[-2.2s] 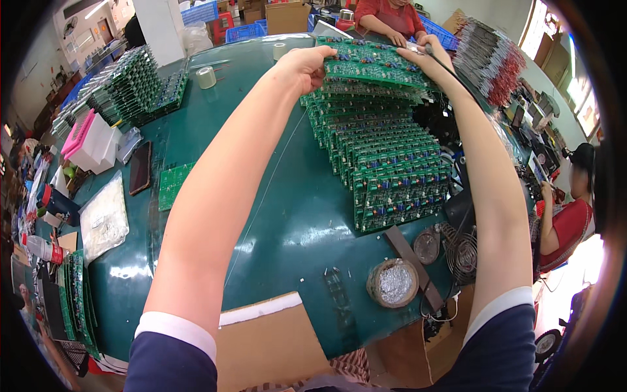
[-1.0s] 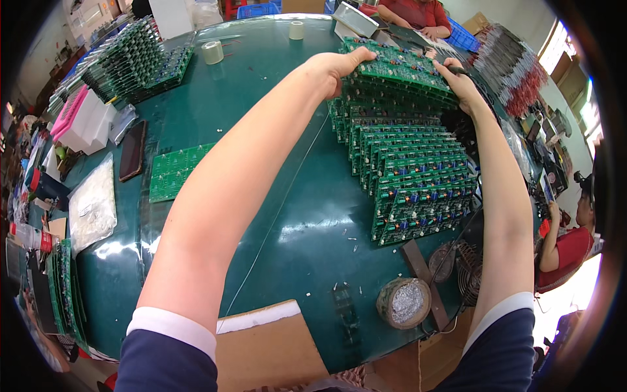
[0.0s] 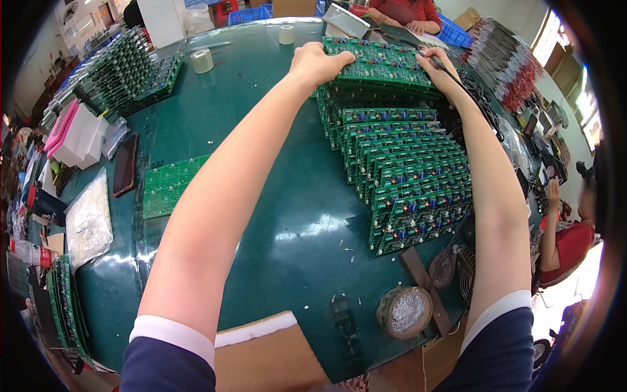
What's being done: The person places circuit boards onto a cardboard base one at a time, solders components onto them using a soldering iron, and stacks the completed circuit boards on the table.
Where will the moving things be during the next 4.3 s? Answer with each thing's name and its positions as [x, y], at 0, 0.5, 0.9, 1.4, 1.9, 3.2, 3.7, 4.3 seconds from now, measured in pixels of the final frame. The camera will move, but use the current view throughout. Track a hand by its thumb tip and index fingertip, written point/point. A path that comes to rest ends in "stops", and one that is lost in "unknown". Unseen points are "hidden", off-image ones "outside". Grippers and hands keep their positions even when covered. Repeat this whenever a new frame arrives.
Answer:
green circuit board panel: [377, 62] [388, 84] [384, 87] [402, 91] stops
green circuit board panel: [173, 184] [173, 184] [173, 184] [173, 184] [173, 184] [173, 184] [206, 198] [195, 297]
brown cardboard base with white edge: [265, 356] [265, 356] [265, 356] [265, 356] [259, 345] [200, 142] [211, 152] [195, 210]
soldering iron: [433, 60] [444, 83] [437, 91] [502, 104] [346, 359] [275, 142] [271, 144] [360, 235]
thin solder wire: hidden hidden hidden [202, 293] [108, 373] hidden hidden hidden
left hand: [352, 56]/[327, 56] [363, 86]/[340, 56] [363, 93]/[329, 61] [234, 41]/[227, 26] outside/[162, 373] [147, 176]/[148, 168] [166, 178]/[158, 174] [118, 253]/[121, 232]
right hand: [416, 56]/[424, 58] [428, 77]/[439, 72] [428, 81]/[436, 77] [488, 76]/[489, 77] [355, 385]/[347, 376] [251, 141]/[275, 128] [253, 146]/[273, 133] [267, 229]/[326, 191]

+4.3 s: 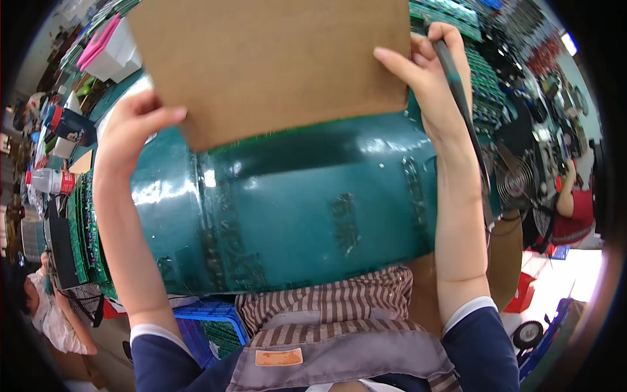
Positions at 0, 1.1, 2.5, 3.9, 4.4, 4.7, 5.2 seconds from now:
green circuit board panel: [284, 132] [316, 235] [317, 217] stops
brown cardboard base with white edge: [279, 64] [329, 279] [375, 261] stops
soldering iron: [446, 64] [415, 230] [313, 267] [344, 261] [355, 257] [380, 254] [369, 256]
thin solder wire: hidden hidden [255, 233] [292, 229] [294, 225] [325, 221] [326, 220]
left hand: [178, 114]/[180, 100] [250, 303]/[253, 270] [247, 243]/[245, 241] [280, 247]/[280, 239] [280, 239]/[282, 232] [308, 243]/[311, 235] [311, 238]/[316, 228]
right hand: [375, 55]/[416, 37] [412, 262]/[414, 256] [308, 301]/[312, 252] [348, 263]/[349, 252] [359, 261]/[361, 250] [385, 259]/[390, 247] [374, 258]/[376, 249]

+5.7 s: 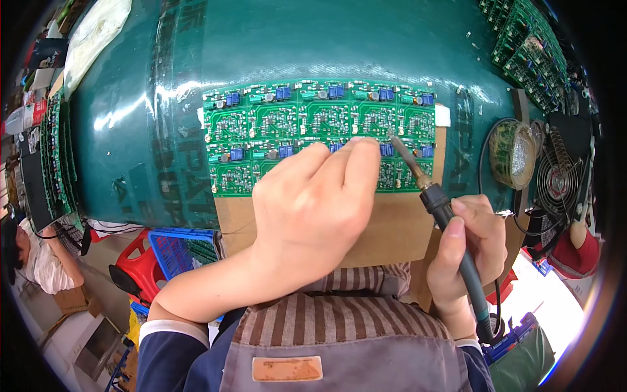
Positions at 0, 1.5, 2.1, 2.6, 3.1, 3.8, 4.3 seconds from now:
soldering iron: [444, 216] [463, 213] [512, 233] [528, 297] [530, 341] [450, 249] [451, 263]
thin solder wire: [384, 142] hidden [409, 181] [402, 185] [270, 220] [271, 236] [268, 239]
left hand: [351, 160]/[362, 153] [394, 162]/[401, 160] [388, 188]/[402, 179] [383, 188]/[387, 183] [373, 188]/[378, 183] [388, 195]/[396, 190] [387, 201]/[399, 194]
right hand: [448, 220]/[458, 208] [466, 218]/[477, 206] [518, 237]/[529, 218] unknown

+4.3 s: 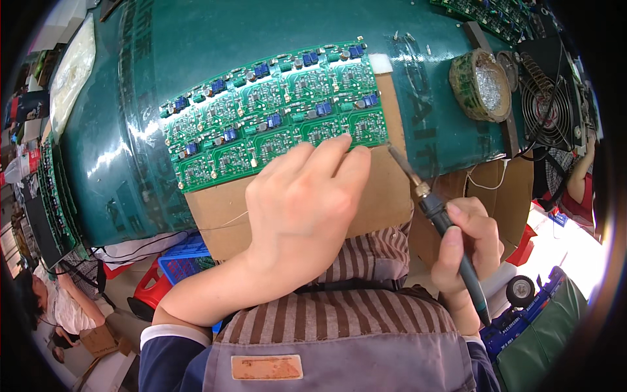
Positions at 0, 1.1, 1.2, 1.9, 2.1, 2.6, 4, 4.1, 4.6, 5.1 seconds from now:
green circuit board panel: [275, 113] [275, 113] [275, 113] [275, 113] [275, 113] [275, 113] [275, 113] [275, 113] [280, 115] [261, 116]
soldering iron: [439, 218] [396, 220] [390, 221] [368, 230] [347, 233] [310, 233] [305, 235] [355, 219] [493, 162] [518, 102]
thin solder wire: [231, 221] [287, 163] [282, 163] [286, 166] [238, 175] [243, 168] [210, 188] [209, 187] hidden hidden
left hand: [348, 164]/[356, 152] [272, 183]/[274, 169] [270, 183]/[271, 169] [263, 181]/[264, 172] [228, 187]/[224, 178] [232, 187]/[230, 177] [202, 203]/[199, 194] [199, 199]/[197, 190] [181, 175]/[166, 158] [173, 169]/[165, 149]
right hand: [442, 226]/[450, 210] [405, 230]/[408, 213] [400, 230]/[402, 213] [369, 234]/[371, 218] [354, 240]/[355, 222] [314, 239]/[310, 221] [308, 249]/[304, 232] [355, 239]/[358, 222] [492, 161]/[505, 153] [531, 114]/[512, 103]

